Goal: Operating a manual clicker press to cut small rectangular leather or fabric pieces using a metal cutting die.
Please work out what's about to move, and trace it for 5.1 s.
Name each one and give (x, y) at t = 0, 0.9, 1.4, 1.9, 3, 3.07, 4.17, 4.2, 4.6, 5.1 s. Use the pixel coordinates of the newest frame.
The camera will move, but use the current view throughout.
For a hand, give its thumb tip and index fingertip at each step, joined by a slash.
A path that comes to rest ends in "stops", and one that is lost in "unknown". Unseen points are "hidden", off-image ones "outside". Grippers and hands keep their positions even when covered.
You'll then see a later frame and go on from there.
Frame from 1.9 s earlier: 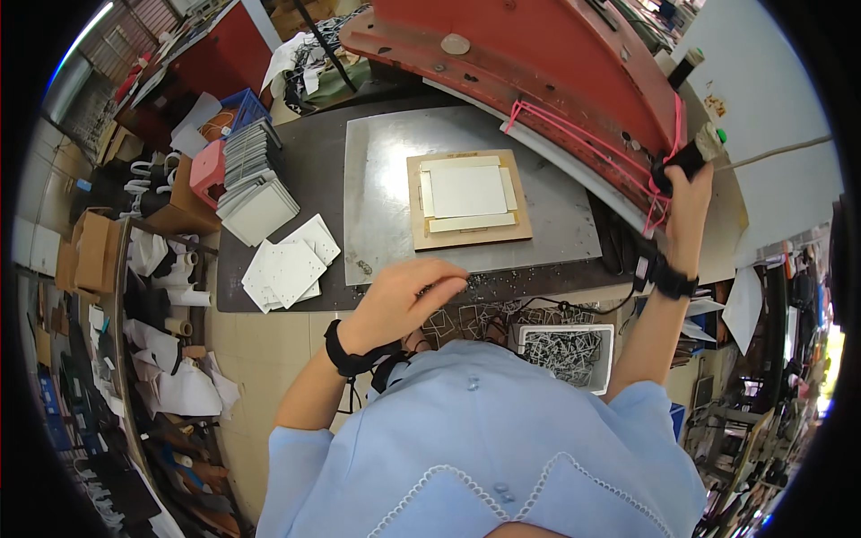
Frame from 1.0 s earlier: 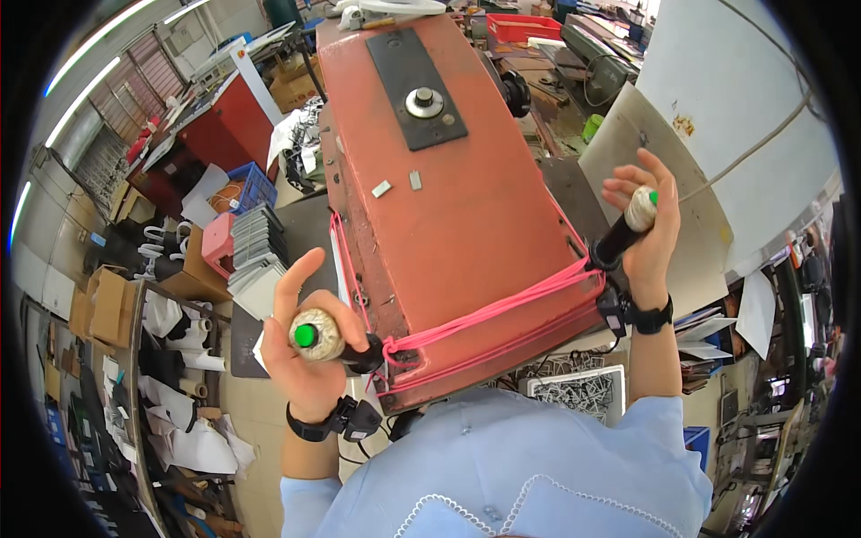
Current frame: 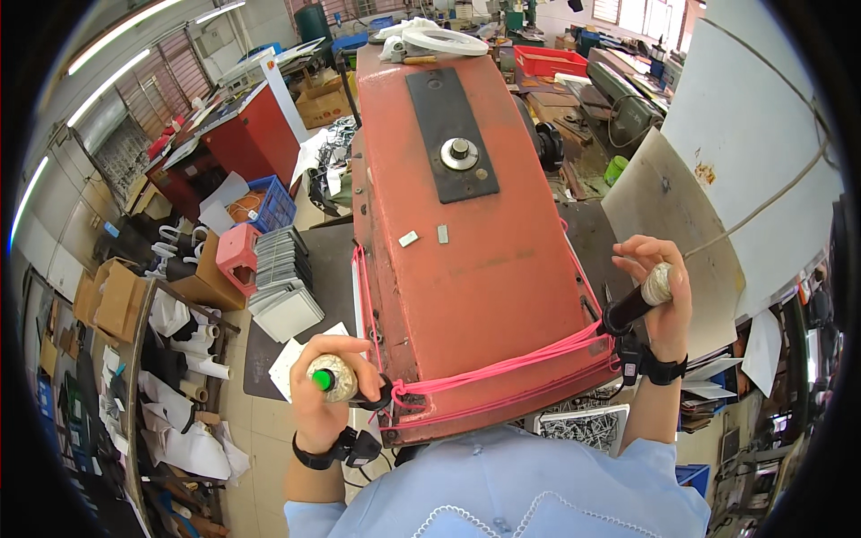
red press swing arm: (474, 249) (475, 256) (507, 242) (543, 222) (548, 195) stops
black leather piece with white backing: (474, 308) (474, 308) (474, 308) (474, 308) (476, 294) (474, 295) (443, 321) (446, 325) (511, 408) (490, 417)
left hand: (302, 378)/(359, 346) (308, 387)/(352, 329) (502, 431)/(473, 304) (464, 336)/(459, 313) (454, 331)/(469, 306) (452, 331)/(467, 308) (417, 332)/(410, 302) (421, 337)/(415, 306) (490, 401)/(493, 392) (482, 392)/(490, 379)
right hand: (679, 262)/(645, 248) (679, 276)/(635, 243) (710, 211)/(690, 200) (651, 291)/(640, 258) (501, 313)/(494, 312) (501, 315)/(493, 313) (640, 373)/(637, 378) (646, 381)/(644, 386) (542, 395)/(539, 382) (507, 394)/(506, 385)

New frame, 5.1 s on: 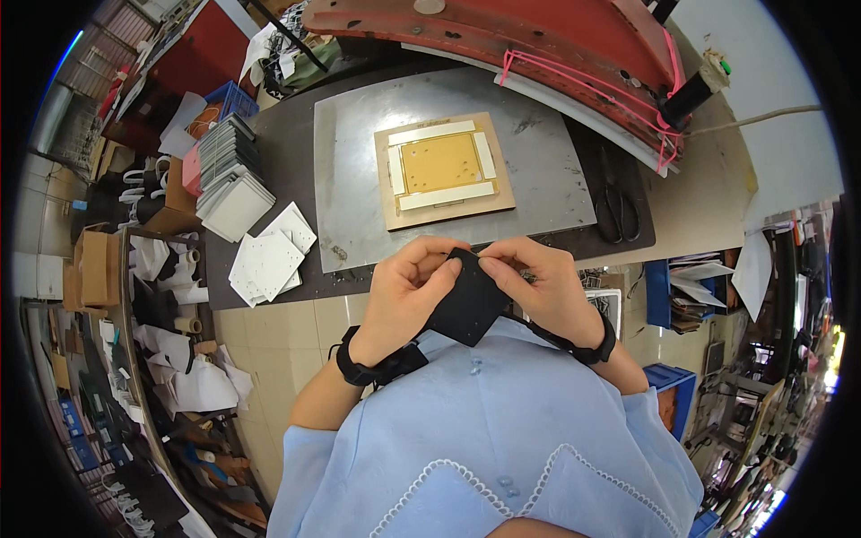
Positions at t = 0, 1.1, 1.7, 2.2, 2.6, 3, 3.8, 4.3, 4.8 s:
black leather piece with white backing: (467, 299) (470, 286) (443, 259) (334, 216) (270, 241) (361, 212) (401, 221) (388, 218) (394, 225)
left hand: (457, 266)/(465, 248) (450, 258)/(449, 245) (422, 223)/(427, 212) (318, 188)/(326, 169) (250, 207)/(294, 173) (332, 187)/(341, 161) (392, 225)/(384, 197) (400, 249)/(400, 235) (424, 258)/(426, 249)
right hand: (489, 267)/(486, 255) (484, 244)/(482, 235) (499, 179)/(492, 150) outside outside (461, 65)/(433, 49) (418, 215)/(409, 200) (483, 234)/(474, 220) (451, 227)/(456, 222)

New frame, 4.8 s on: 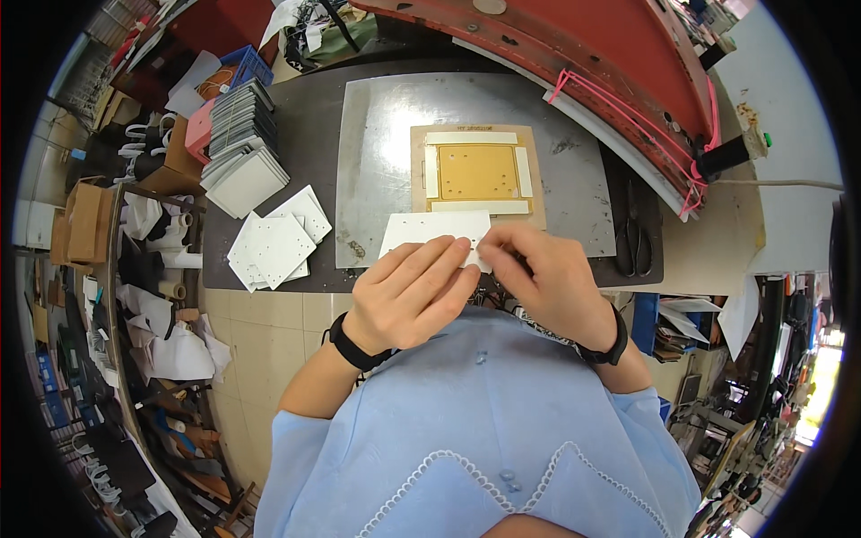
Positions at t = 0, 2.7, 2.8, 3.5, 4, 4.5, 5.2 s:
black leather piece with white backing: (435, 238) (281, 247) (279, 248) (293, 253) hidden hidden hidden
stack of punched white-backed pieces: (276, 241) (276, 241) (276, 241) (298, 258) (262, 244) (276, 236) (265, 230)
left hand: (460, 276)/(466, 269) (323, 268)/(321, 249) (303, 263)/(289, 246) (296, 271)/(254, 244) (275, 267)/(211, 244) (273, 254)/(223, 220) (260, 239)/(249, 223)

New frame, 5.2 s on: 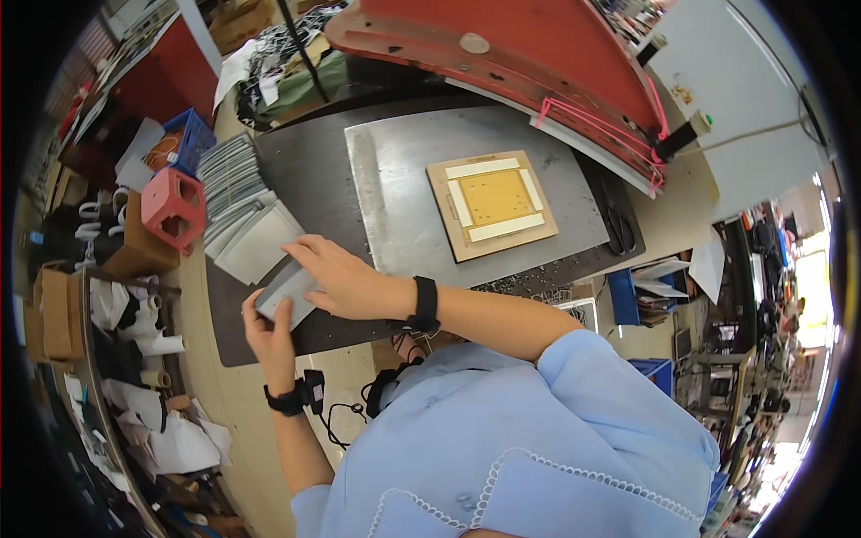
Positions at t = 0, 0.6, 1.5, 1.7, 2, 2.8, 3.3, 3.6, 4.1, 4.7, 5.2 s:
wooden cutting die with yellow center: (492, 200) (492, 200) (509, 291) (512, 297) (512, 288) (508, 194) (510, 194) (510, 194) (510, 195) (532, 245) (509, 270)
stack of punched white-backed pieces: (289, 292) (273, 315) stops
left hand: (282, 302)/(265, 288) (387, 273)/(368, 250) (474, 357)/(438, 326) (478, 363)/(445, 330) (480, 356)/(445, 326) (461, 200)/(424, 171) (482, 211)/(421, 157) (477, 210)/(420, 156) (473, 218)/(425, 155) (455, 308)/(472, 284) (468, 325)/(470, 319)
right hand: (313, 294)/(291, 248) (552, 208)/(553, 197) (567, 308)/(557, 276) (572, 310)/(562, 277) (570, 305)/(561, 274) (544, 195)/(560, 148) (538, 200)/(567, 153) (537, 201)/(566, 153) (536, 204)/(568, 156) (599, 232)/(579, 229) (563, 288)/(544, 297)

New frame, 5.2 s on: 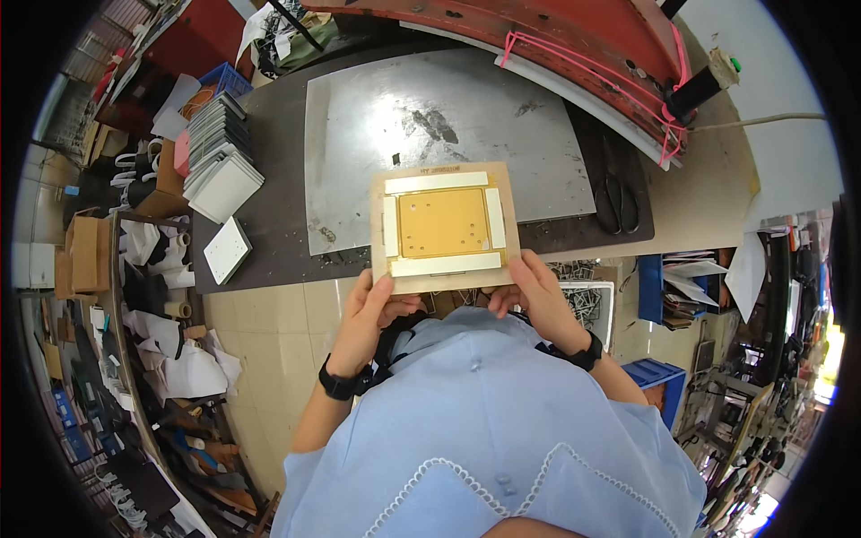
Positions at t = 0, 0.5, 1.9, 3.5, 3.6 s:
wooden cutting die with yellow center: (444, 226) (441, 222) (431, 196) (423, 204) (423, 204)
left hand: (387, 280)/(401, 274) (389, 288)/(404, 281) (381, 257)/(396, 264) stops
right hand: (516, 259)/(498, 266) (519, 256)/(507, 276) (509, 233)/(492, 247) (496, 240)/(482, 255) (495, 241)/(481, 255)

